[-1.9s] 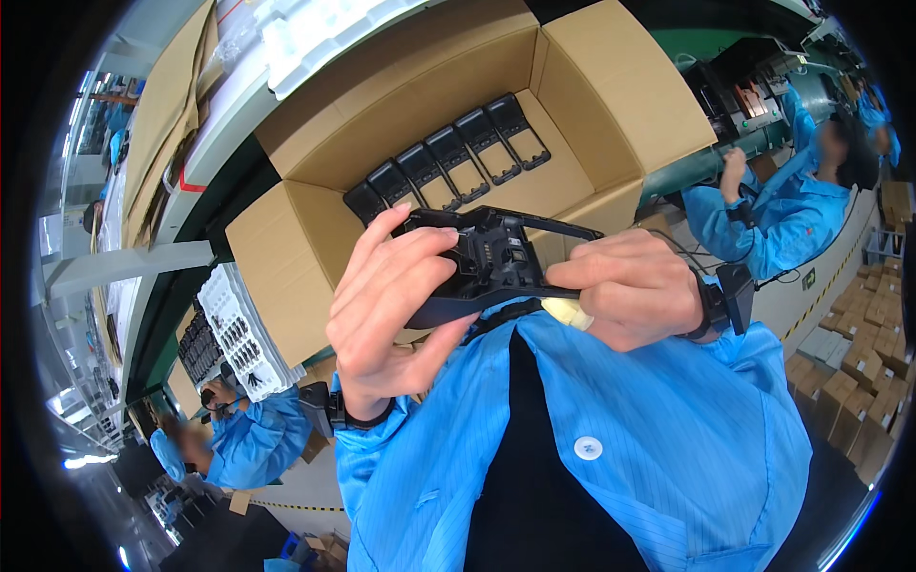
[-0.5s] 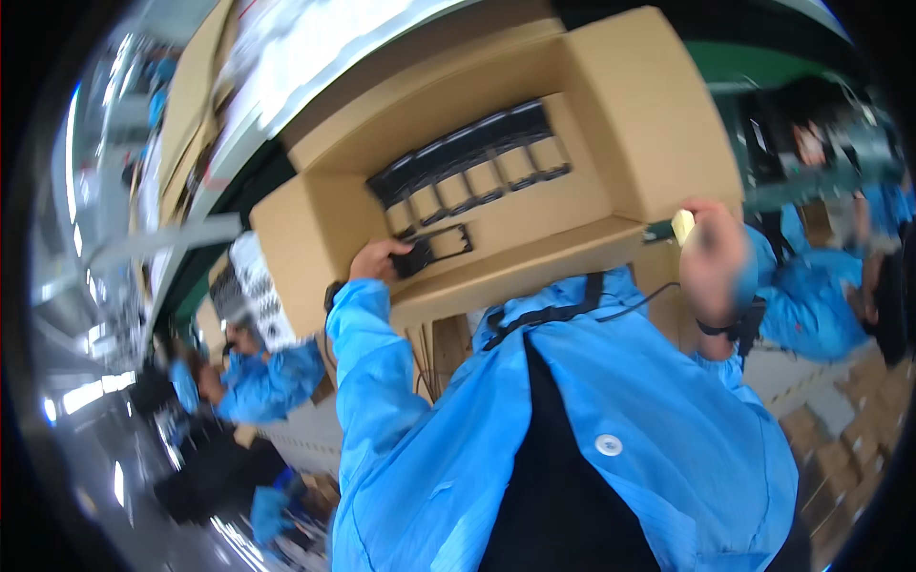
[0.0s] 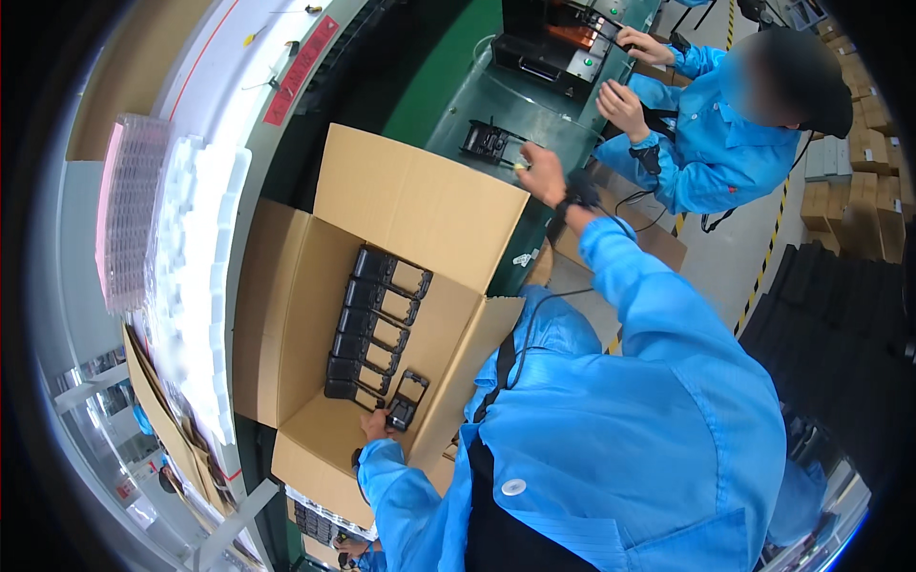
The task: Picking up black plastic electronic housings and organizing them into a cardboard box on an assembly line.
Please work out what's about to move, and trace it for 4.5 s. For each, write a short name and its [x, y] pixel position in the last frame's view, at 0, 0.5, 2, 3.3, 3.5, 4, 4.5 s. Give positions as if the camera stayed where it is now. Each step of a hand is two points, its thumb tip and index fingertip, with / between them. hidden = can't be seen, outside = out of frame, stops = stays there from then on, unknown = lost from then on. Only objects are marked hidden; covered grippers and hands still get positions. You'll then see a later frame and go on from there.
black plastic housing: [406, 400] [391, 447] stops
black plastic housing: [491, 143] hidden [370, 461] [373, 517] [374, 517] [378, 517] [380, 502]
left hand: [387, 409]/[383, 415] [381, 434]/[383, 427] [393, 554]/[333, 557] [399, 530]/[362, 518] [401, 531]/[364, 519] [403, 527]/[368, 521] [392, 515]/[360, 513]
right hand: [520, 167]/[524, 156] [540, 185]/[541, 181] [427, 464]/[408, 463] [417, 518]/[400, 514] [420, 519]/[401, 515] [420, 519]/[400, 520] [414, 503]/[403, 493]

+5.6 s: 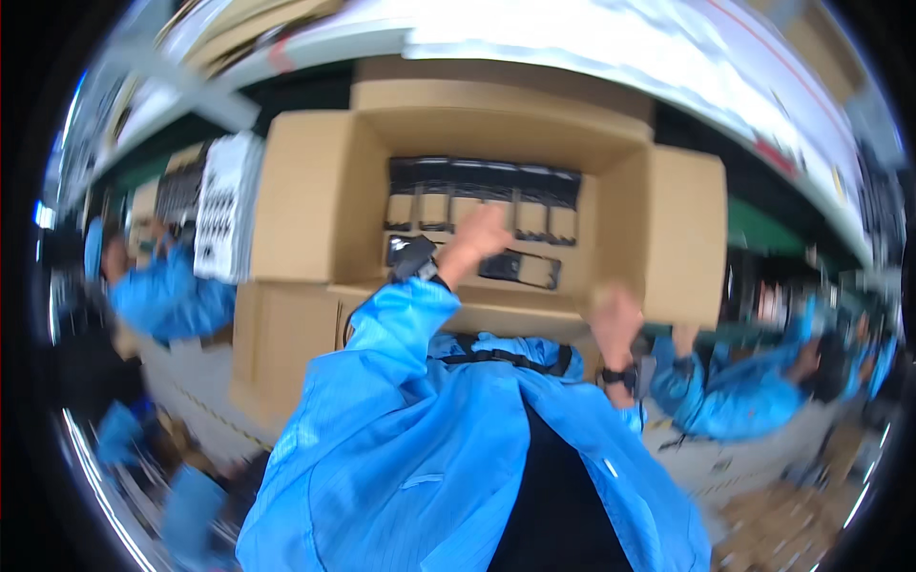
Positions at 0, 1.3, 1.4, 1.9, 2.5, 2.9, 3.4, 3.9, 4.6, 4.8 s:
flat cardboard divider sheet: [293, 350] [265, 351] [253, 353] [324, 215] [509, 214] [520, 212] [541, 222] stops
black plastic housing: hidden hidden hidden hidden hidden hidden hidden [683, 274] [745, 372] [679, 340]
left hand: [505, 238]/[496, 228] [321, 321]/[324, 315] [313, 334]/[315, 327] [472, 361]/[479, 353] [472, 286]/[470, 276] [496, 296]/[496, 268] [534, 275]/[540, 250] [504, 277]/[503, 261] [582, 303]/[608, 293] [589, 364]/[676, 355]
right hand: [602, 296]/[607, 294] [619, 270]/[616, 268] [602, 263]/[598, 261] [497, 243]/[498, 213] [671, 259]/[673, 241] [820, 366]/[817, 351] [662, 352]/[656, 352] [668, 291]/[673, 291] [707, 390]/[710, 384] [648, 397]/[664, 388]

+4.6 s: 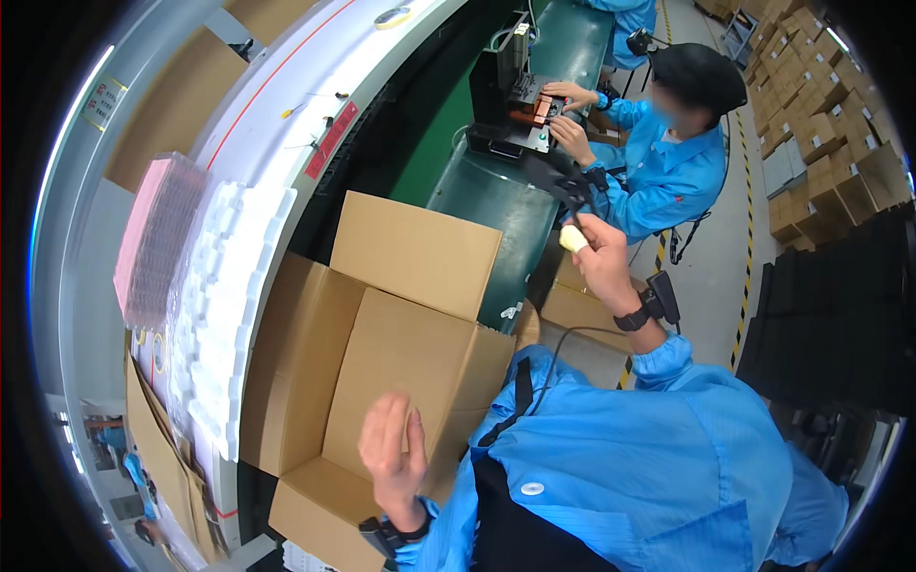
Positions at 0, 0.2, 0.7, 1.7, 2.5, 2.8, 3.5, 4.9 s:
black plastic housing: [561, 189] [446, 344] [401, 488] [391, 503] [364, 486] [362, 487] [362, 485] [338, 444]
left hand: [411, 416]/[403, 398] [423, 463]/[401, 422] [396, 544]/[364, 533] [393, 552]/[359, 541] [361, 544]/[366, 547] [362, 547]/[370, 551] [359, 548]/[368, 551] [319, 452]/[306, 444]
right hand: [571, 243]/[566, 239] [501, 386]/[492, 372] [450, 495]/[435, 501] [437, 523]/[435, 514] outside/[459, 549] [422, 554]/[444, 548] outside/[442, 540] [433, 373]/[412, 357]

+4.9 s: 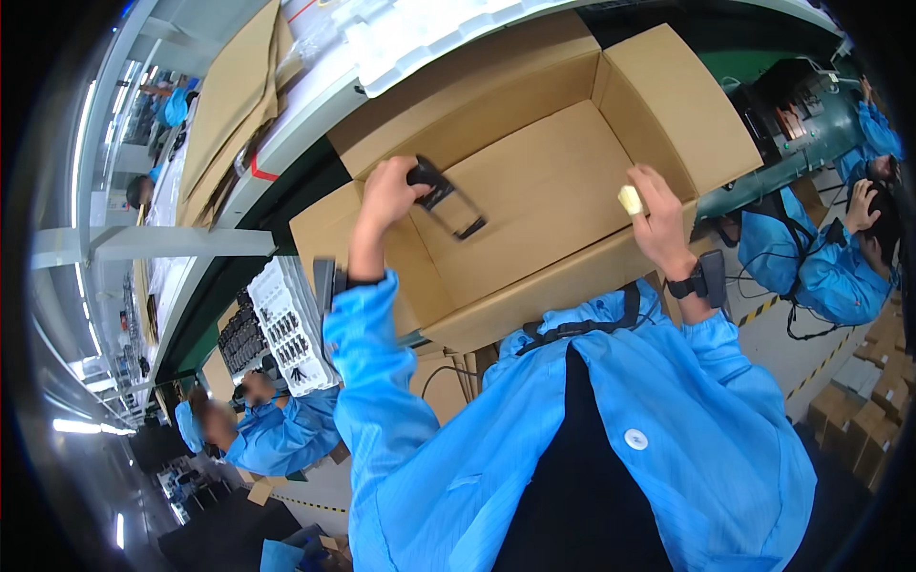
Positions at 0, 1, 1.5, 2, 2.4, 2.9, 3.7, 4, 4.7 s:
black plastic housing: [447, 199] [431, 216] stops
black plastic housing: hidden hidden hidden [591, 276] [561, 299] [554, 294] [552, 286] [548, 287] [484, 187]
left hand: [425, 189]/[417, 172] [543, 225]/[535, 216] [613, 282]/[610, 274] [559, 288]/[573, 220] [541, 347]/[520, 290] [533, 335]/[500, 288] [532, 327]/[506, 278] [531, 325]/[501, 284] [456, 198]/[447, 179]
right hand: [632, 203]/[630, 174] [703, 178]/[708, 173] [737, 204]/[734, 207] [663, 288]/[656, 263] [642, 339]/[627, 313] [639, 335]/[622, 301] [636, 317]/[622, 292] [631, 307]/[622, 285] [632, 198]/[626, 174]

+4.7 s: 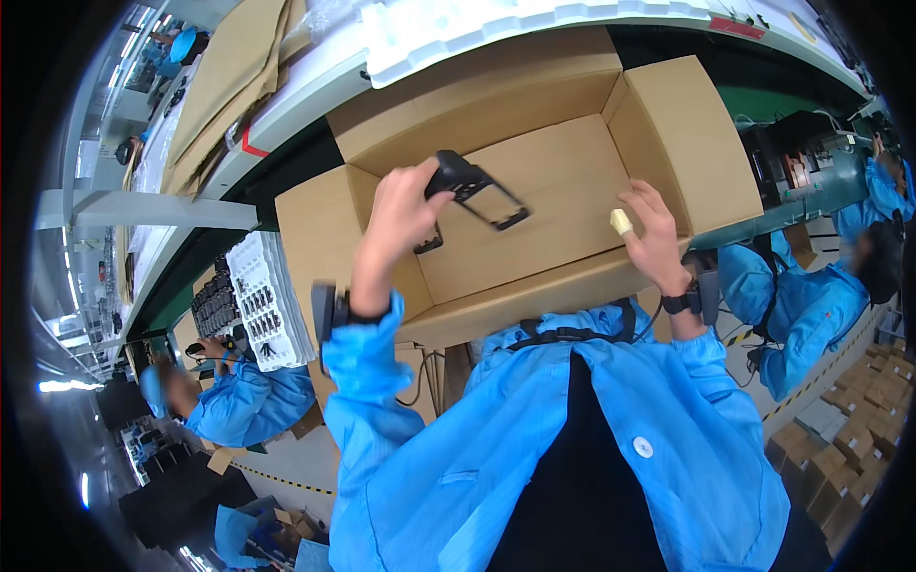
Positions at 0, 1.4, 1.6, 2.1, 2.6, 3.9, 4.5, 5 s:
black plastic housing: [477, 190] [442, 214] stops
left hand: [446, 198]/[439, 177] [573, 256]/[566, 249] [573, 252]/[564, 246] [569, 306]/[562, 300] [563, 408]/[565, 404] [581, 465]/[586, 464] [534, 443]/[536, 443] [532, 350]/[530, 352]
right hand: [624, 222]/[623, 198] [630, 215]/[629, 213] [629, 212]/[626, 209] [610, 214]/[617, 209] [599, 207]/[604, 200] [613, 150]/[617, 145] [613, 192]/[614, 186] [591, 232]/[598, 229]

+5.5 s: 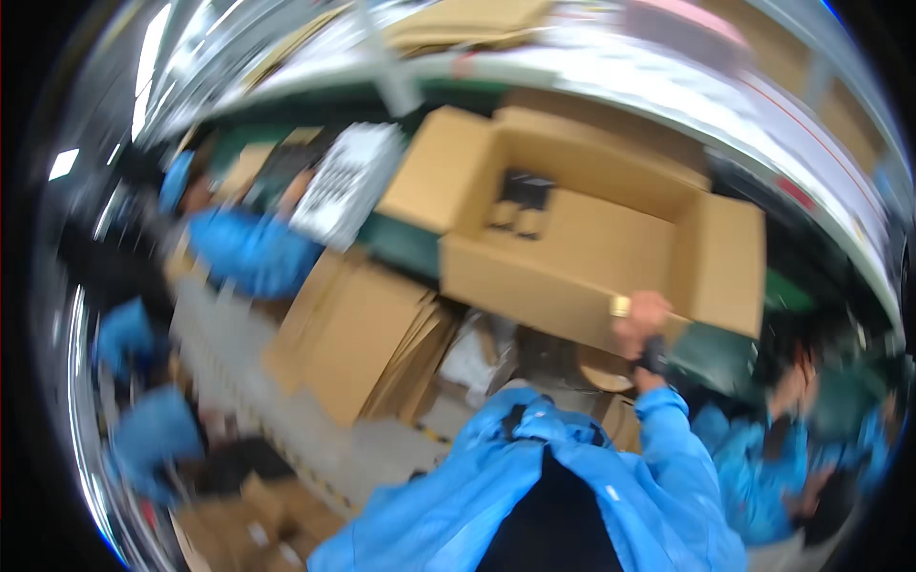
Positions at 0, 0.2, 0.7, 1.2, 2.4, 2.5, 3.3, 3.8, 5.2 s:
left hand: [470, 401]/[468, 404] [456, 437]/[454, 441] [475, 461]/[475, 466] [454, 426]/[455, 428] [458, 463]/[461, 470] [456, 461]/[461, 468] [456, 467]/[459, 470] [459, 453]/[460, 449] [530, 432]/[528, 424]
right hand: [619, 313]/[625, 307] [619, 313]/[624, 304] [625, 313]/[623, 300] [601, 398]/[590, 397] [623, 431]/[624, 434] [623, 431]/[624, 434] [623, 436]/[624, 441] [623, 432]/[625, 436] [612, 445]/[616, 449]

